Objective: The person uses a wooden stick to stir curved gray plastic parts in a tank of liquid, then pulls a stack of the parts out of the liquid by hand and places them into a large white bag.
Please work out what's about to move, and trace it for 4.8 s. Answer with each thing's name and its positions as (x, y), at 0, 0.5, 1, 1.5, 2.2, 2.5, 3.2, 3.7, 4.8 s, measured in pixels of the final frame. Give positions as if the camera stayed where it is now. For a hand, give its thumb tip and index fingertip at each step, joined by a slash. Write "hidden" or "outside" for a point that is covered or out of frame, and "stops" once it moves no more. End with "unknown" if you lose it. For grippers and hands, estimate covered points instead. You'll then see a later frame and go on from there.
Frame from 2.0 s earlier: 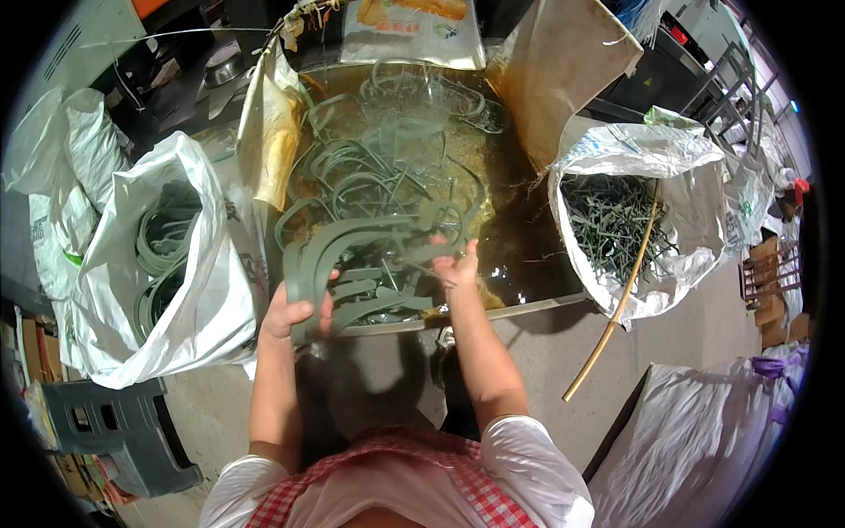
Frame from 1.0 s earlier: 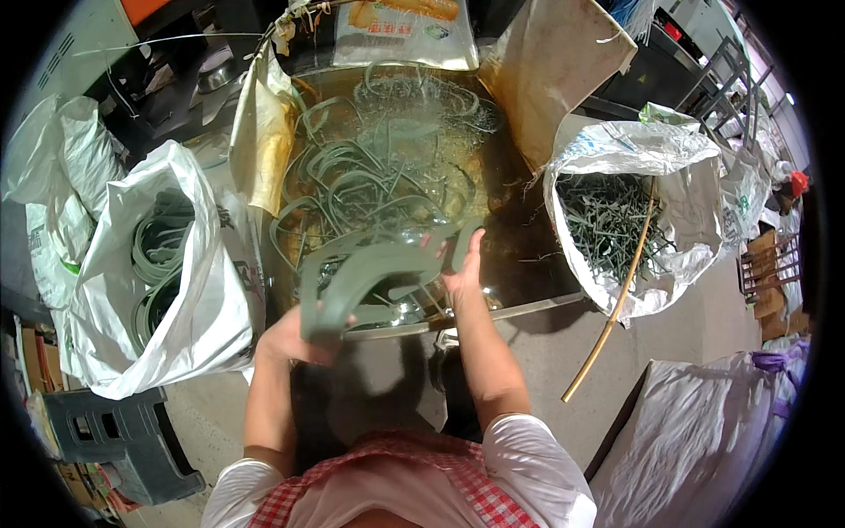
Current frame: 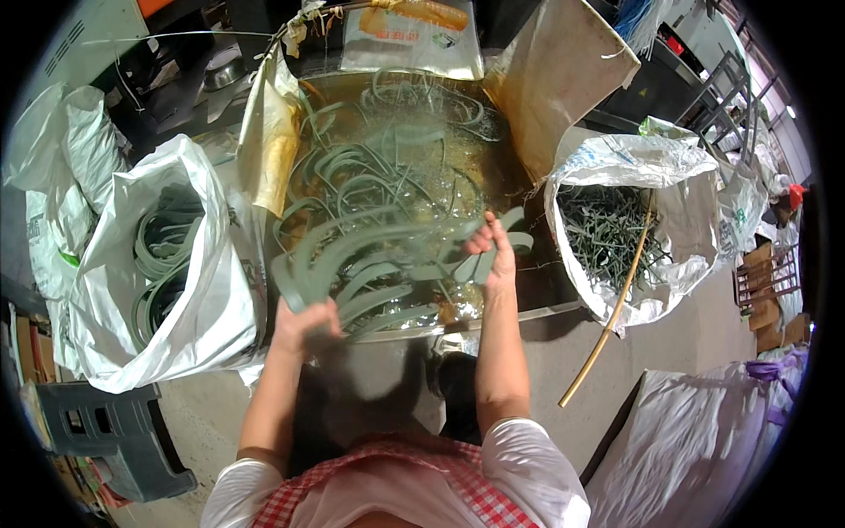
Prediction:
bundle of curved gray plastic strips: (346, 261) (343, 247) (335, 254) (328, 258) (332, 271) (340, 243) (329, 281) (336, 281) (324, 283)
left hand: (328, 314)/(330, 301) (371, 287)/(360, 269) (372, 307)/(363, 279) (300, 271)/(308, 253) (379, 308)/(373, 294) (375, 270)/(371, 259) (327, 264)/(348, 254) (360, 289)/(372, 270) (335, 266)/(344, 248)
right hand: (496, 224)/(487, 215) (390, 279)/(395, 263) (415, 273)/(421, 253) (441, 260)/(440, 254) (471, 247)/(471, 242) (424, 282)/(431, 269) (378, 318)/(371, 296) (391, 281)/(385, 248) (454, 241)/(465, 224)

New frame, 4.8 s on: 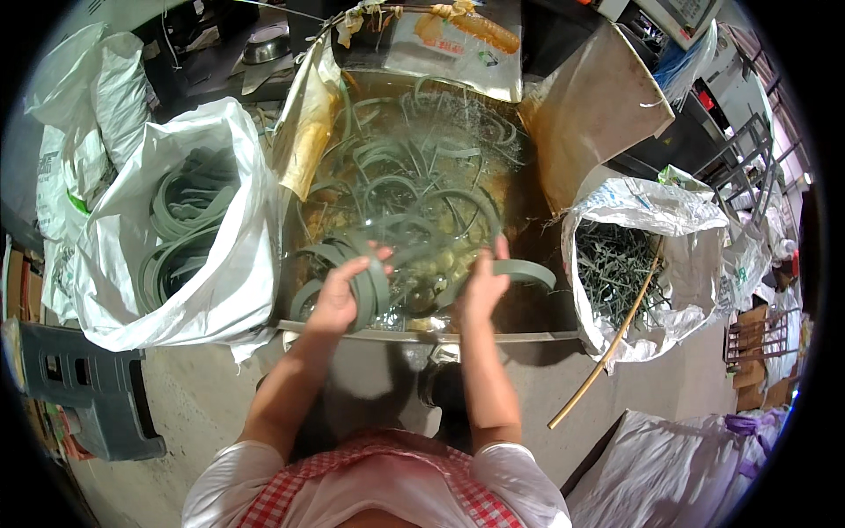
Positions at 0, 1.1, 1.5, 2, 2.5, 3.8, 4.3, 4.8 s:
bundle of curved gray plastic strips: (346, 275) (338, 276) (405, 314) (409, 324) (409, 333) (437, 253) (393, 219) (369, 203)
left hand: (362, 259)/(371, 244) (342, 276)/(370, 258) (407, 370)/(434, 347) (404, 378)/(431, 359) (400, 384)/(450, 342) (411, 286)/(371, 228) (366, 245)/(350, 221) (356, 237)/(350, 221)
right hand: (477, 255)/(489, 241) (437, 268)/(464, 245) (417, 270)/(406, 245) (402, 279)/(392, 262) (396, 290)/(385, 276) (458, 249)/(462, 234) (431, 254)/(456, 218) (421, 274)/(439, 237)

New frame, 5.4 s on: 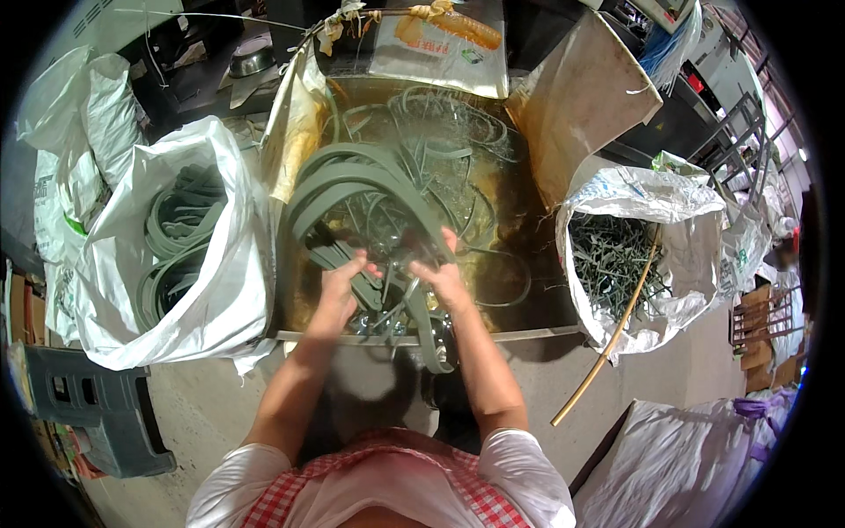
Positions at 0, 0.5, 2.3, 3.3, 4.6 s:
bundle of curved gray plastic strips: (359, 205) (358, 201) (314, 107) (343, 138) (383, 211)
left hand: (363, 261)/(361, 251) (363, 256)/(354, 236) (333, 172)/(307, 153) (321, 203)/(303, 182) (377, 279)/(388, 266)
right hand: (409, 265)/(433, 229) (404, 259)/(401, 245) (474, 216)/(467, 221) (561, 210)/(549, 211) (383, 221)/(377, 215)

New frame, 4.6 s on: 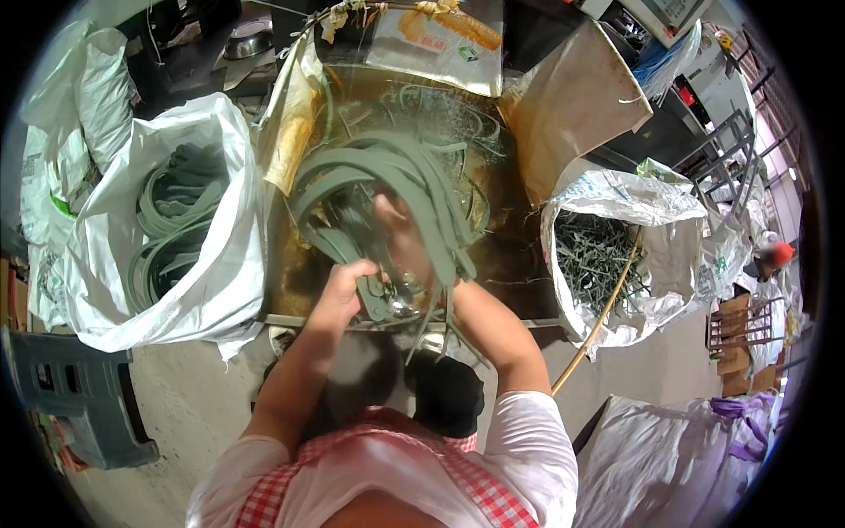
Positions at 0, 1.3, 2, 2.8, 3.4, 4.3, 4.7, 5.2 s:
bundle of curved gray plastic strips: (380, 198) (369, 216) (373, 206) (371, 196) (352, 185) (364, 237) (345, 203) (343, 207)
thin gray plastic sprue scrap: hidden (449, 289) (441, 283) (419, 286) (438, 330) (468, 199) (460, 241) (584, 260)
left hand: (370, 264)/(381, 252) (374, 258)/(389, 261) (363, 258)/(362, 249) (361, 251)/(376, 252) (346, 249)/(359, 236) (388, 276)/(392, 272) (354, 256)/(348, 243) (345, 255)/(346, 253)
right hand: (383, 207)/(376, 201) (481, 295)/(467, 251) (453, 272)/(456, 282) (444, 271)/(412, 257) (441, 318)/(423, 322) (441, 208)/(447, 200) (436, 244)/(430, 239) (598, 238)/(583, 249)

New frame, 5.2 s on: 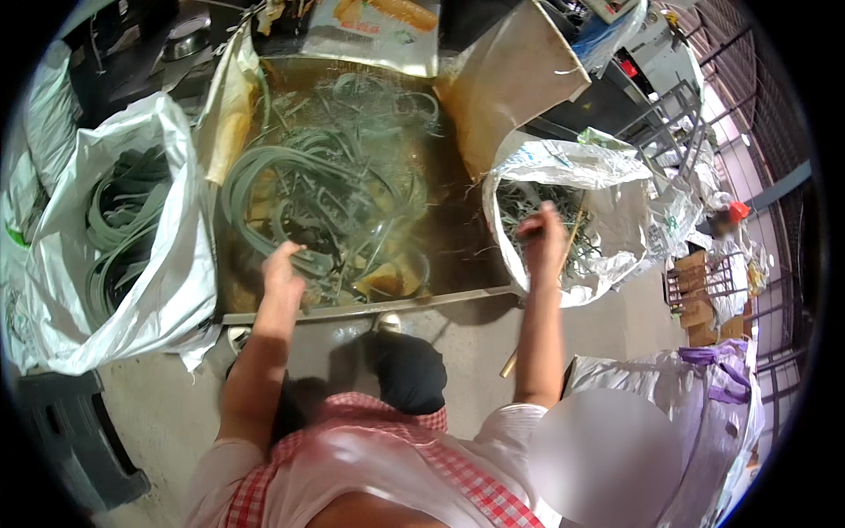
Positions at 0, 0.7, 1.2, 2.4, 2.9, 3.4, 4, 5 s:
bundle of curved gray plastic strips: (291, 195) (302, 205) (327, 190) (307, 194) (310, 187) (318, 182) (313, 177) (350, 191)
left hand: (296, 244)/(297, 241) (305, 247)/(307, 244) (312, 241)/(306, 222) (311, 246)/(299, 235) (313, 243)/(296, 234) (310, 242)/(280, 227) (307, 238)/(270, 220) (317, 244)/(292, 212)
right hand: (546, 205)/(532, 217) (402, 236)/(403, 226) (392, 294)/(376, 295) (362, 249)/(359, 230) (372, 245)/(386, 226) (372, 258)/(388, 238) (358, 263)/(347, 255) (378, 315)/(358, 307)

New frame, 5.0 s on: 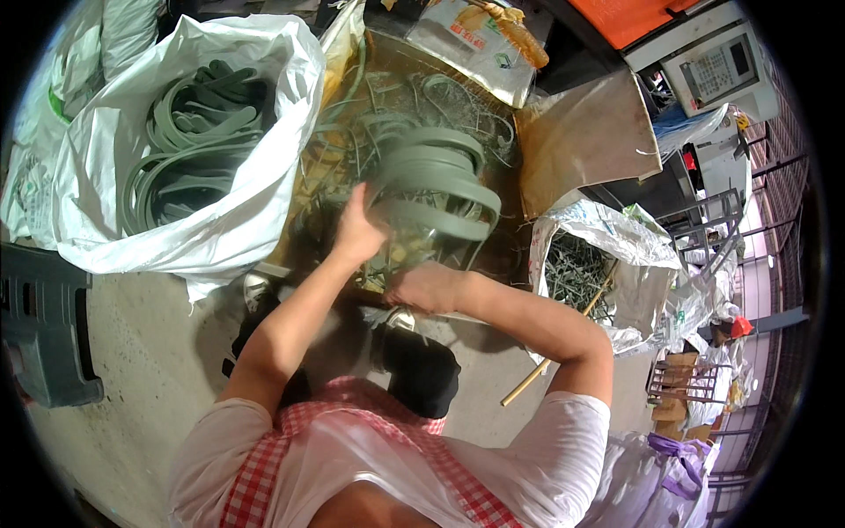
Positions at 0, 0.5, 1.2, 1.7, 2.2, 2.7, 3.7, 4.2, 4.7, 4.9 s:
bundle of curved gray plastic strips: (430, 187) (384, 171) (405, 163) (402, 155) (398, 154) (424, 185) (418, 177) (374, 163) (376, 171) (371, 171)
left hand: (380, 226)/(366, 186) (365, 218)/(353, 209) (380, 207)/(342, 178) (376, 205)/(345, 178) (373, 210)/(358, 185) (394, 224)/(356, 190) (380, 217)/(359, 186) (358, 204)/(347, 199) (358, 209)/(356, 207) (352, 209)/(349, 207)
right hand: (417, 312)/(400, 299) (454, 244)/(471, 255) (430, 262)/(431, 261) (415, 256)/(402, 242) (421, 256)/(426, 250) (479, 234)/(473, 235) (432, 271)/(428, 292) (445, 279)/(438, 280) (441, 245)/(433, 229) (450, 257)/(445, 245)

